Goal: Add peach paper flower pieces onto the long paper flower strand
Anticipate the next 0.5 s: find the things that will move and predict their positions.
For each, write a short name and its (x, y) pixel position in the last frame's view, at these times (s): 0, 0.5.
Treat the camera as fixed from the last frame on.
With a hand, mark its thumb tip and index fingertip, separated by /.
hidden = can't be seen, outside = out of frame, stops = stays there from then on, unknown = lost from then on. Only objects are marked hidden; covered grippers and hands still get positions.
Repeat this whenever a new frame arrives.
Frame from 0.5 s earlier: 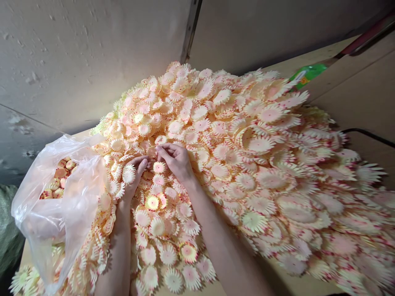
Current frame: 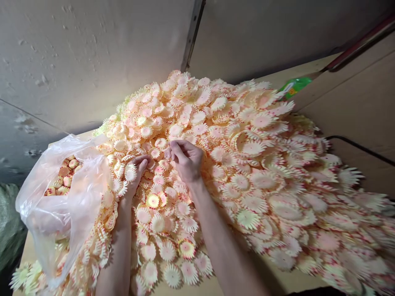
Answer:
right hand: (172, 143)/(171, 148) (160, 183)/(157, 184)

